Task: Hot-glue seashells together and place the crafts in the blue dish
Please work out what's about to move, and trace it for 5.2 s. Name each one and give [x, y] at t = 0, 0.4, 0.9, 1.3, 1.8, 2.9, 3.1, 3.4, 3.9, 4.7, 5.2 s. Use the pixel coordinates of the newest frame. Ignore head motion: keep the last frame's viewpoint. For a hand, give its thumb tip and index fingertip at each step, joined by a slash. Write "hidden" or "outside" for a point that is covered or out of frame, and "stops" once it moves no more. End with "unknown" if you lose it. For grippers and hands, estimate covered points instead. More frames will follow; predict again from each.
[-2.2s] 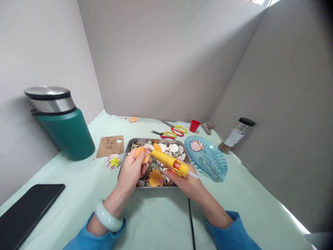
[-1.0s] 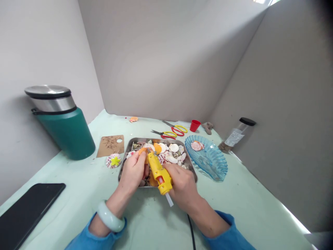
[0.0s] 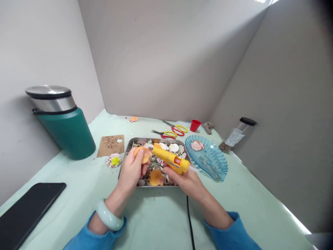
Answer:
yellow hot glue gun: [172, 160] [172, 161] [172, 162] [172, 162] [174, 160] [160, 168] stops
orange scallop shell craft: [143, 154] [138, 153] [137, 153] [137, 152] [143, 156] [138, 155] [138, 155] [140, 156] [142, 156] [150, 160] [152, 163]
left hand: [145, 149]/[146, 154] [142, 147]/[142, 155] [141, 148]/[143, 157] [142, 147]/[143, 153] [149, 152]/[147, 154] [145, 149]/[141, 151] [145, 149]/[141, 152] [146, 149]/[142, 151] [148, 150]/[147, 149] [156, 158]/[153, 154] [154, 154]/[153, 157]

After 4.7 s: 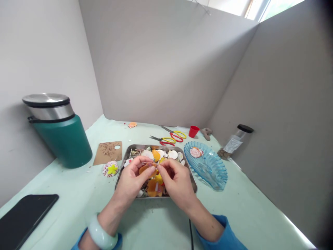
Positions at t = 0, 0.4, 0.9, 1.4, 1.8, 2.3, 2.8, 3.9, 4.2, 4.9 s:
yellow hot glue gun: [159, 177] [159, 177] [159, 177] [159, 177] [159, 177] [159, 177] [159, 177] [159, 177] [159, 177] [201, 153]
orange scallop shell craft: [148, 169] [150, 172] [148, 177] [149, 175] [152, 172] [151, 174] [148, 178] [150, 175] [142, 167] [141, 165]
left hand: [155, 167]/[152, 163] [153, 163]/[152, 166] [152, 162]/[150, 167] [155, 166]/[153, 165] [155, 166]/[153, 166] [154, 165]/[151, 168] [153, 165]/[150, 169] [155, 166]/[157, 165] [147, 158]/[148, 159] [150, 161]/[146, 158]
right hand: [161, 167]/[161, 173] [160, 168]/[161, 176] [160, 168]/[157, 168] [161, 168]/[156, 168] [162, 169]/[156, 167] [162, 170]/[156, 168] [159, 171]/[153, 170] [160, 169]/[155, 167] [165, 170]/[169, 165] [188, 160]/[180, 152]

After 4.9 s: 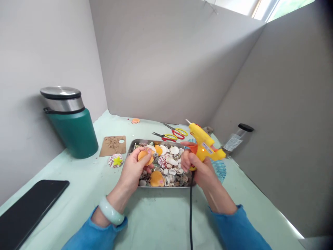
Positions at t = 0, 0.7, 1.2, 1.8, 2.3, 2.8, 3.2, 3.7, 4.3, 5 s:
yellow hot glue gun: [204, 144] [176, 160] [175, 161] [175, 159] [178, 157] stops
right hand: [190, 153]/[182, 147] [172, 168]/[167, 174] [169, 169]/[165, 173] [171, 167]/[166, 173] [176, 159]/[168, 171] [177, 160]/[168, 170] [173, 163]/[167, 173] stops

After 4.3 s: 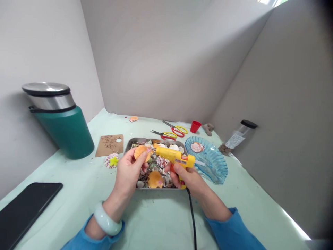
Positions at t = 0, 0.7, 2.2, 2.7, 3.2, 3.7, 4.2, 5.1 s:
yellow hot glue gun: [176, 158] [176, 158] [177, 158] [175, 159] [173, 160] [164, 171] stops
orange scallop shell craft: [143, 153] [145, 154] [146, 156] [146, 157] [136, 154] [145, 155] [155, 161] [156, 170]
left hand: [148, 152]/[147, 151] [150, 154]/[150, 154] [153, 154]/[148, 153] [155, 154]/[151, 154] [142, 150]/[137, 149] [150, 153]/[147, 151] [160, 162]/[156, 156] [161, 161]/[159, 161]
right hand: [172, 163]/[166, 173] [173, 163]/[167, 173] [172, 165]/[167, 173] [172, 165]/[166, 174] [166, 167]/[167, 166] [169, 161]/[169, 156] [167, 163]/[166, 168] [167, 165]/[167, 160]

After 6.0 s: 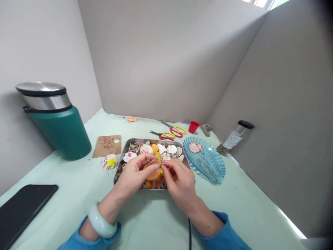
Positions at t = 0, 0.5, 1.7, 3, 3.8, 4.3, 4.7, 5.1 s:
orange scallop shell craft: [153, 170] [154, 172] [159, 166] [162, 162] [162, 164] [159, 165] [199, 148] [195, 149]
left hand: [160, 164]/[158, 160] [160, 163]/[159, 166] [157, 162]/[157, 161] [158, 162]/[157, 161] [158, 162]/[158, 161] [158, 162]/[156, 165] [155, 156]/[154, 155] [157, 158]/[156, 157]
right hand: [166, 168]/[162, 166] [166, 169]/[160, 164] [161, 171]/[161, 175] [163, 167]/[165, 154] [163, 169]/[161, 156] [160, 172]/[159, 157] [195, 150]/[200, 147] [193, 152]/[200, 149]

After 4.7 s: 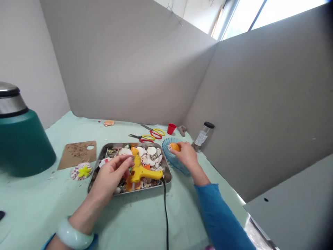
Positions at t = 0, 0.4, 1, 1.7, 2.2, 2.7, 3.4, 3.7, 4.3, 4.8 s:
yellow hot glue gun: [143, 172] [143, 172] [143, 172] [154, 147] [168, 148] [165, 151] [146, 169] [146, 164] [143, 158] [143, 158]
white scallop shell with purple speckles: hidden hidden hidden hidden hidden [132, 156] [105, 161] [113, 166] [134, 163] [136, 165]
left hand: [133, 159]/[133, 158] [135, 160]/[134, 160] [133, 159]/[132, 160] [106, 149]/[108, 155] [131, 155]/[134, 153] [132, 157]/[132, 156] [109, 155]/[102, 151] [118, 157]/[116, 153] [134, 165]/[134, 155] [133, 165]/[137, 167]
right hand: [171, 150]/[176, 147] [170, 152]/[176, 148] [173, 151]/[178, 149] [159, 159]/[158, 161] [157, 161]/[159, 163] [156, 161]/[156, 159] [148, 176]/[151, 170] [151, 170]/[150, 163] [133, 166]/[134, 175] [137, 169]/[140, 180]

